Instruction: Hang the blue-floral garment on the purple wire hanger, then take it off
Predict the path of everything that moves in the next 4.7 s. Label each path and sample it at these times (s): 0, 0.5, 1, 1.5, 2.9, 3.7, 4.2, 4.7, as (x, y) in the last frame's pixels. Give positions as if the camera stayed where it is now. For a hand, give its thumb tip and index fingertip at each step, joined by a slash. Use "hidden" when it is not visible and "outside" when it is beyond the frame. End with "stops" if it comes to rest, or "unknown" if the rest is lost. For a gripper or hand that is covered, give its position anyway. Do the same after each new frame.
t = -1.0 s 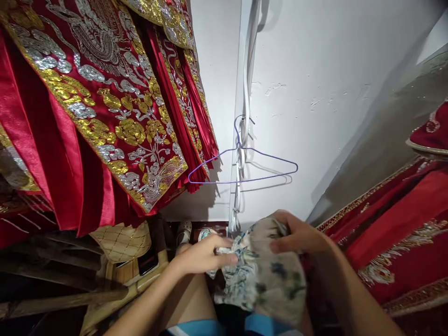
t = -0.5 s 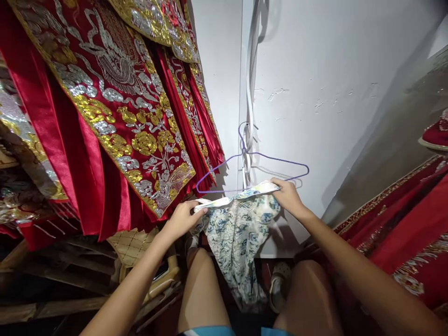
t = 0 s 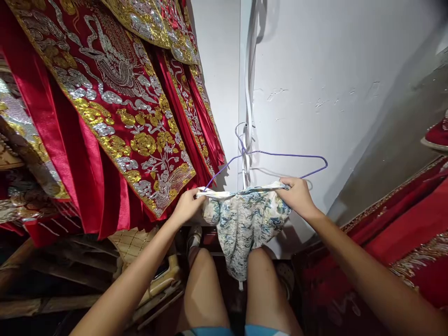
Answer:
blue-floral white garment: (242, 224) (243, 221) (242, 219) (241, 217) (238, 206) (242, 222) (234, 215) (242, 211)
purple wire hanger: (256, 170) (254, 165) (250, 163) (246, 162) (278, 159) (251, 169) stops
left hand: (209, 195)/(208, 197) (209, 178)/(214, 177) unknown
right hand: (278, 187)/(285, 193) (282, 180)/(295, 157) unknown

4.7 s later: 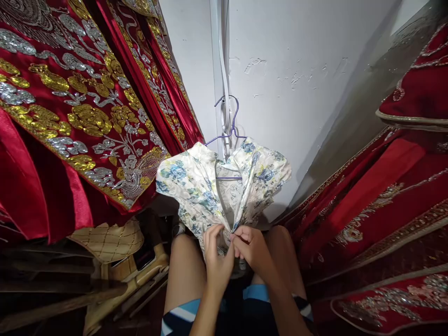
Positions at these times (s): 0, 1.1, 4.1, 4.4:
blue-floral white garment: (223, 194) (227, 186) (280, 286) (251, 280)
left hand: (226, 239)/(220, 229) (237, 235)/(238, 238) (211, 300)/(205, 312) (194, 279)/(202, 293)
right hand: (229, 236)/(233, 246) (240, 163)/(238, 171) unknown

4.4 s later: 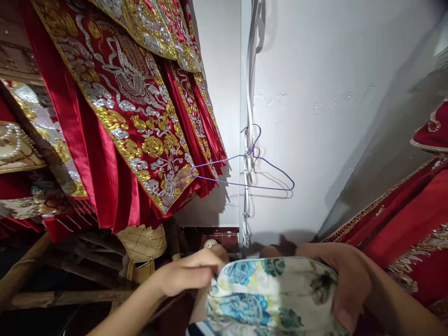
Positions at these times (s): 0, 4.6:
blue-floral white garment: (270, 299) (236, 221)
left hand: (218, 282)/(222, 303) (240, 258)/(237, 253)

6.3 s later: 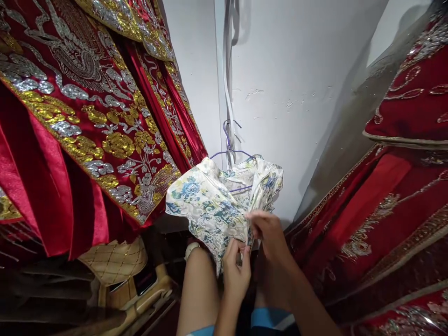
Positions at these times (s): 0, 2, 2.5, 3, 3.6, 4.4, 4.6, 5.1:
blue-floral white garment: (224, 205) (256, 241) (271, 272) (261, 269) (233, 222) (232, 208) (236, 212) (243, 209)
purple wire hanger: (230, 163) (230, 163) (230, 163) (230, 163) (230, 163) (241, 159) (241, 156) (236, 150)
left hand: (245, 248)/(247, 255) (238, 233)/(243, 237) (246, 239)/(251, 229) (225, 277)/(213, 275) (194, 204)/(198, 207) (198, 175)/(203, 172) (198, 176)/(201, 174) unknown
right hand: (246, 213)/(249, 225) (250, 260)/(258, 266) unknown

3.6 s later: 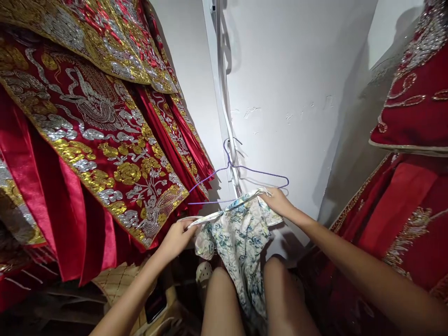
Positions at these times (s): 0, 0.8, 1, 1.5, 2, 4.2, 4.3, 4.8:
blue-floral white garment: (240, 241) (238, 226) (243, 231) (249, 227) (242, 231) (233, 231) stops
purple wire hanger: (235, 185) (240, 178) (241, 175) (236, 168) (234, 174) (239, 183) stops
left hand: (200, 222)/(204, 225) (202, 193)/(208, 189) (203, 194)/(206, 191) unknown
right hand: (259, 192)/(262, 200) (271, 187)/(279, 172) (276, 183)/(288, 165) (289, 174)/(285, 176) (287, 190)/(270, 193) (260, 256)/(258, 255) (253, 256)/(251, 260) (260, 258)/(263, 272)

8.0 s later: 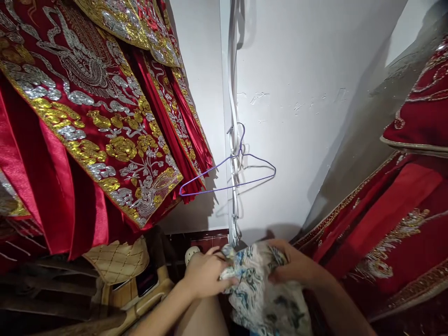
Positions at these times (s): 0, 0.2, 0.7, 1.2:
blue-floral white garment: (265, 289) (236, 247) (234, 222) (247, 231)
purple wire hanger: (235, 173) (235, 173) (235, 173) (252, 172)
left hand: (237, 281)/(228, 280) (197, 239)/(195, 242) (195, 201)/(195, 205) (213, 182)/(214, 174)

